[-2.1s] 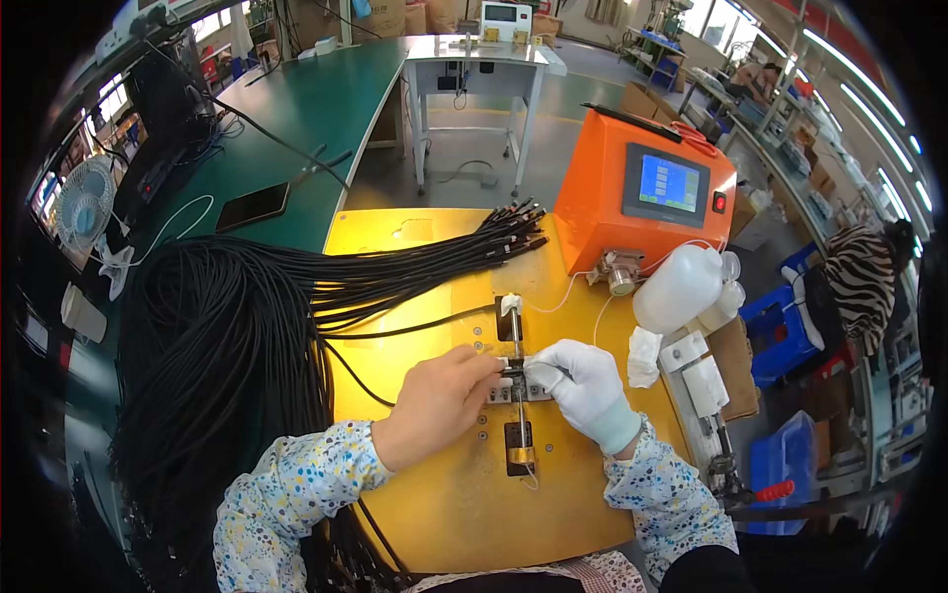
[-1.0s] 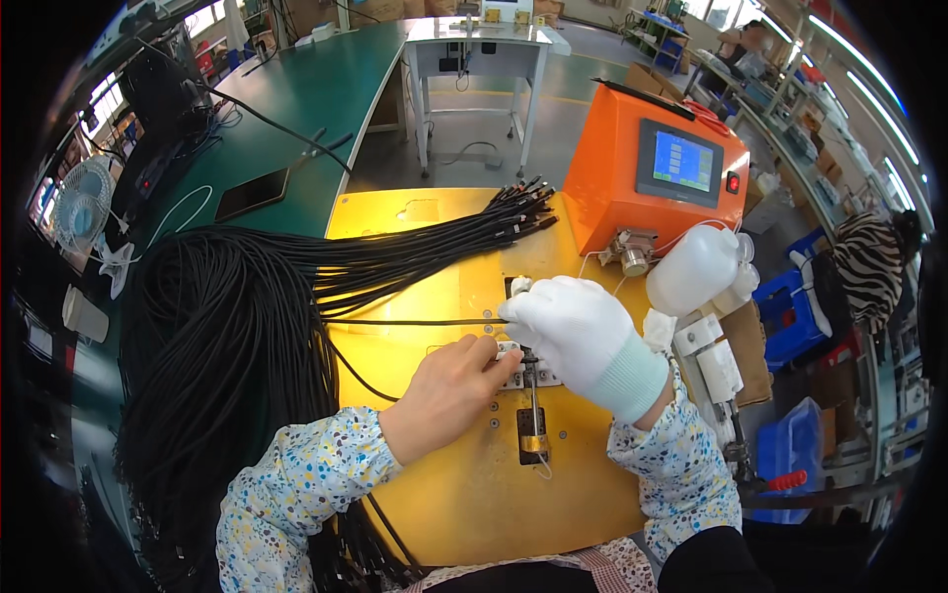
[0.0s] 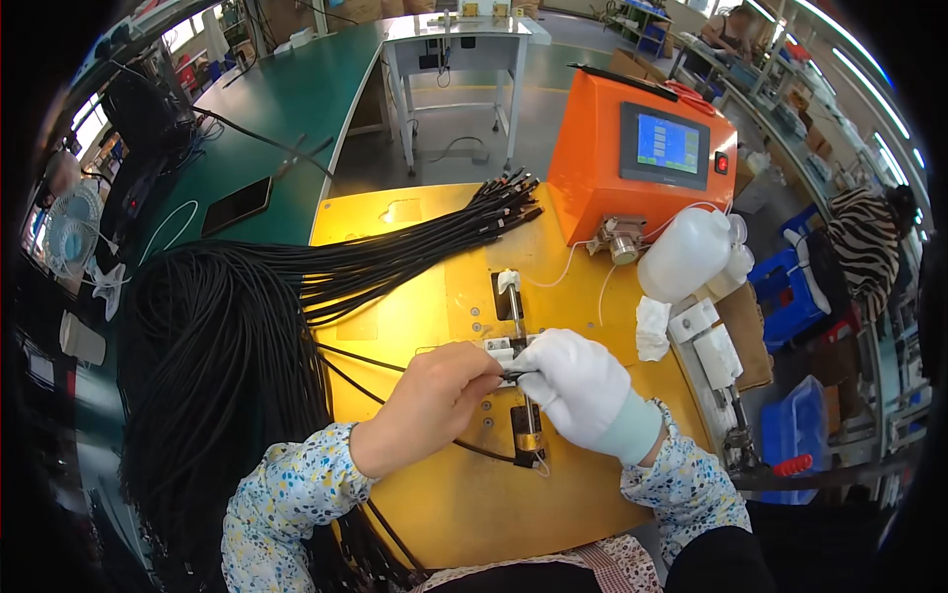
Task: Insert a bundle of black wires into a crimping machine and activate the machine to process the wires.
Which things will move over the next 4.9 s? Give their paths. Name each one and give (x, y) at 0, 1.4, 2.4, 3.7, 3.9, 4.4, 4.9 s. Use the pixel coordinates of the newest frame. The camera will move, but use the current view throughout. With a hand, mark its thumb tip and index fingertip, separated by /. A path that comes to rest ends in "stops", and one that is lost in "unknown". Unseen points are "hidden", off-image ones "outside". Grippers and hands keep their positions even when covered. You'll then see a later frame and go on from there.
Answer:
black cable with plug: (378, 363) (371, 383) (372, 434) (451, 499) stops
black cable with plug: hidden (439, 222) (413, 334) (375, 368) (379, 371) (373, 369) (359, 379)
black cable with plug: hidden hidden (504, 228) (504, 228) (496, 231) (510, 220) (444, 294)
left hand: (492, 384)/(496, 376) (473, 385)/(502, 350) (446, 501)/(471, 497) (476, 383)/(503, 345) (474, 383)/(502, 346) (473, 382)/(498, 345) (466, 369)/(477, 356)
right hand: (526, 384)/(527, 369) (475, 227)/(476, 226) (529, 353)/(532, 340) (545, 313)/(545, 308) (530, 221)/(532, 222) (572, 238)/(575, 225) (589, 316)/(596, 296)

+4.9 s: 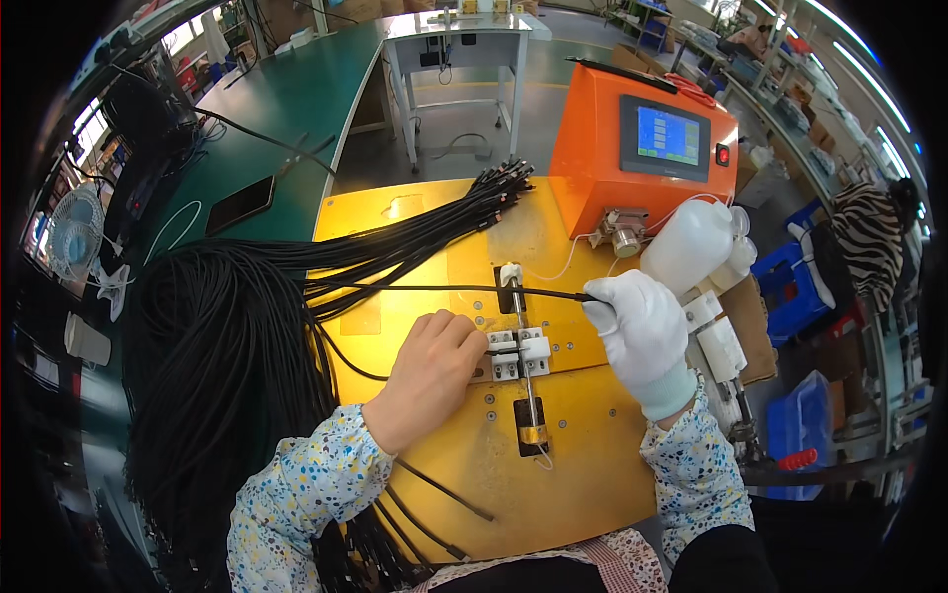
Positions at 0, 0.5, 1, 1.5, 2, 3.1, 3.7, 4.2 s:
black cable with plug: (361, 372) (472, 459) stops
black cable with plug: (444, 288) (384, 372) (377, 384) (375, 384) (371, 389) (500, 449) stops
black cable with plug: hidden hidden hidden (438, 220) (468, 246) (390, 356) (390, 355) (384, 349)
black cable with plug: hidden hidden hidden hidden hidden hidden (384, 200) (443, 251)
left hand: (468, 363)/(479, 350) (506, 370)/(509, 355) (486, 373)/(506, 340) (487, 378)/(501, 343) (472, 361)/(485, 338) (484, 377)/(505, 337) (484, 376)/(507, 339) (473, 366)/(488, 343)
right hand: (590, 309)/(597, 289) (536, 364)/(539, 357) (516, 264)/(518, 256) (474, 214)/(476, 208) (572, 243)/(565, 234) (491, 222)/(494, 208) (477, 175)/(464, 163) (564, 268)/(561, 250)

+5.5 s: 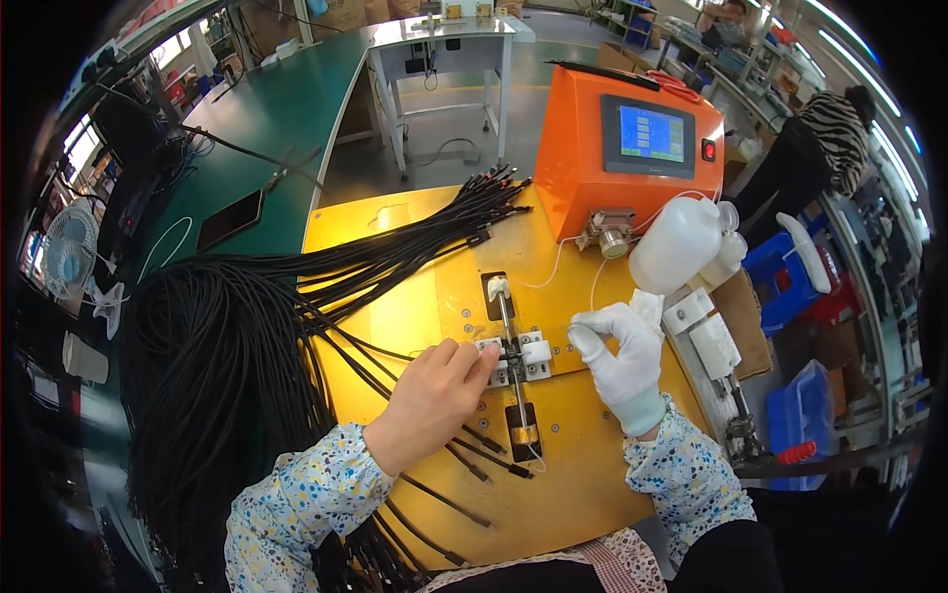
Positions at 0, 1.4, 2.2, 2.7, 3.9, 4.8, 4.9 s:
black cable with plug: (385, 351) (382, 369) (448, 379) (452, 379) (461, 379) (484, 398) (487, 404)
left hand: (469, 382)/(491, 349) (474, 446)/(477, 432) (472, 395)/(469, 381) (476, 392)/(474, 376) (479, 392)/(488, 369) (474, 398)/(477, 395) (480, 412)/(483, 408)
right hand: (575, 335)/(580, 328) (574, 332)/(578, 325) (483, 402)/(490, 374) (483, 400)/(488, 366) (489, 391)/(489, 340) (506, 424)/(512, 415) (507, 433)/(503, 418)

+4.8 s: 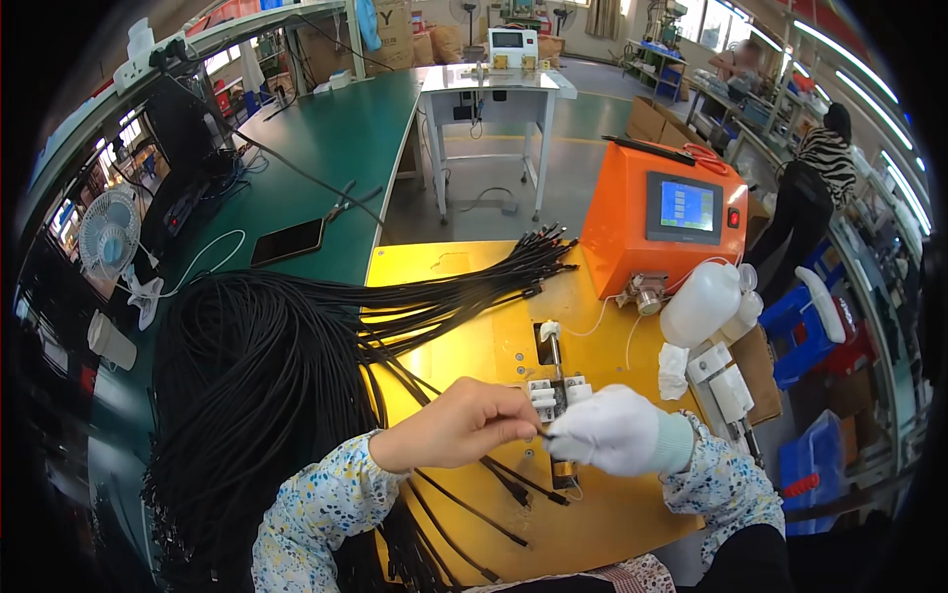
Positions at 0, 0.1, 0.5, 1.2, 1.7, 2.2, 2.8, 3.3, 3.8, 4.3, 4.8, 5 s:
black cable with plug: (536, 430) (539, 435) (543, 415) (513, 487) hidden hidden hidden hidden hidden hidden hidden hidden
black cable with plug: hidden hidden (519, 297) (501, 299) (448, 372) (444, 385) (444, 385) (428, 380) hidden hidden hidden hidden
black cable with plug: hidden hidden hidden hidden hidden hidden (492, 266) (508, 314) (550, 404) (545, 395) (443, 400) (443, 401)
left hand: (528, 429)/(530, 427) (533, 441)/(535, 438) (529, 422)/(532, 423) (519, 405)/(525, 394) (547, 391)/(550, 380) (519, 416)/(535, 396) (522, 422)/(535, 397) (510, 405)/(519, 387) (544, 414)/(537, 410) (529, 406)/(534, 392) (521, 421)/(545, 391) (520, 423)/(544, 393)
right hand: (555, 453)/(559, 445) (557, 459)/(553, 447) (550, 435)/(544, 411) (536, 299)/(531, 293) (570, 394)/(582, 384) (576, 372)/(580, 368) (528, 262)/(528, 257) (616, 322)/(605, 305) (578, 404)/(572, 397) (576, 396)/(574, 389) (513, 272)/(515, 263) (509, 276)/(515, 267)

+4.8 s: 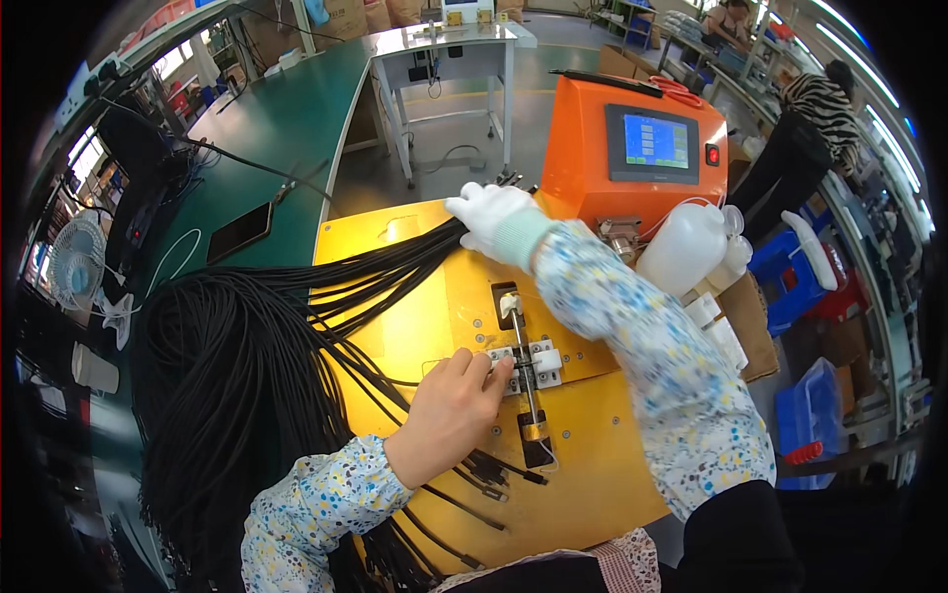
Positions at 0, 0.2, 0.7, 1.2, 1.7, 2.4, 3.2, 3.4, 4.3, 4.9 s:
black cable with plug: hidden (439, 238) (461, 255) (404, 338) (407, 341) (411, 339) (412, 406) hidden hidden hidden
black cable with plug: hidden hidden hidden hidden hidden (422, 222) (433, 325) (401, 370) (395, 390) (394, 389)
left hand: (484, 395)/(506, 360) (484, 397)/(505, 362) (472, 378)/(486, 350) (505, 431)/(521, 404) (483, 392)/(500, 360) (488, 392)/(501, 360) (486, 451)/(506, 430) (512, 394)/(515, 371) (483, 391)/(493, 359) (483, 393)/(501, 356)
right hand: (465, 231)/(467, 221) (464, 235)/(469, 225) (548, 251)/(525, 230) (530, 418)/(525, 397) (543, 348)/(542, 339) (452, 213)/(456, 208) (529, 321)/(538, 315) (538, 384)/(543, 376) (514, 278)/(516, 265) (456, 214)/(457, 209)

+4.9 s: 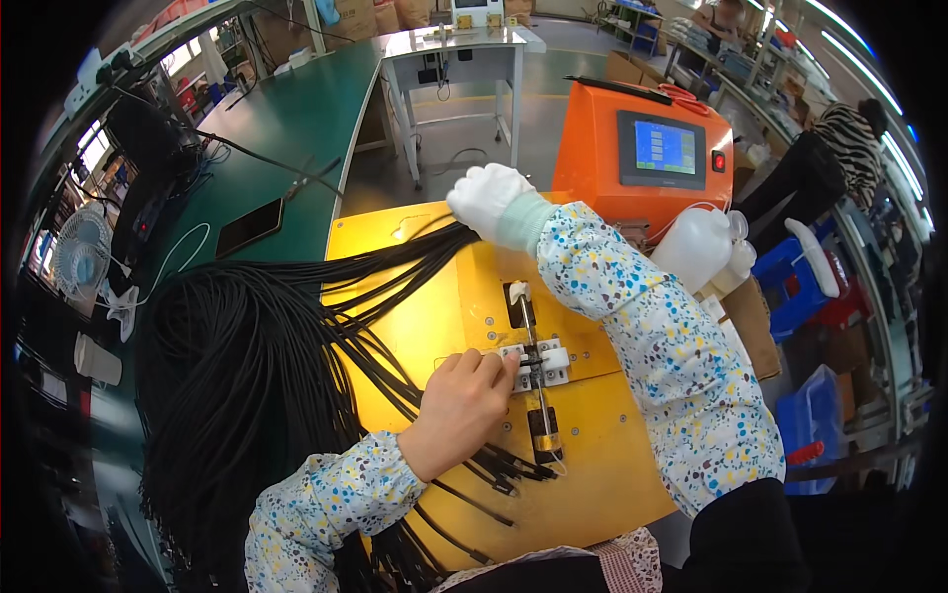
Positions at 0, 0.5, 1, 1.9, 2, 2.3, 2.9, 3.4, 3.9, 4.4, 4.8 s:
black cable with plug: (432, 222) (465, 266) (415, 363) (388, 345) (387, 346) (387, 345) (385, 345) (381, 345) hidden hidden hidden
black cable with plug: hidden hidden hidden hidden hidden hidden (383, 213) (469, 273) (523, 390) (522, 370) (414, 376)
left hand: (494, 391)/(512, 355) (483, 374)/(493, 362) (544, 411)/(547, 372) (502, 383)/(522, 352) (493, 389)/(520, 351) (499, 388)/(516, 351) (500, 389)/(520, 353) (483, 374)/(492, 363) (517, 405)/(518, 396) (507, 387)/(516, 372) (499, 389)/(509, 356)
right hand: (469, 215)/(470, 210) (547, 262)/(548, 256) (552, 407)/(547, 390) (555, 355)/(550, 349) (557, 361)/(550, 355) (495, 236)/(494, 221) (471, 190)/(464, 184) (598, 291)/(598, 276) (547, 400)/(549, 383) (552, 379)/(548, 364) (545, 304)/(550, 305)

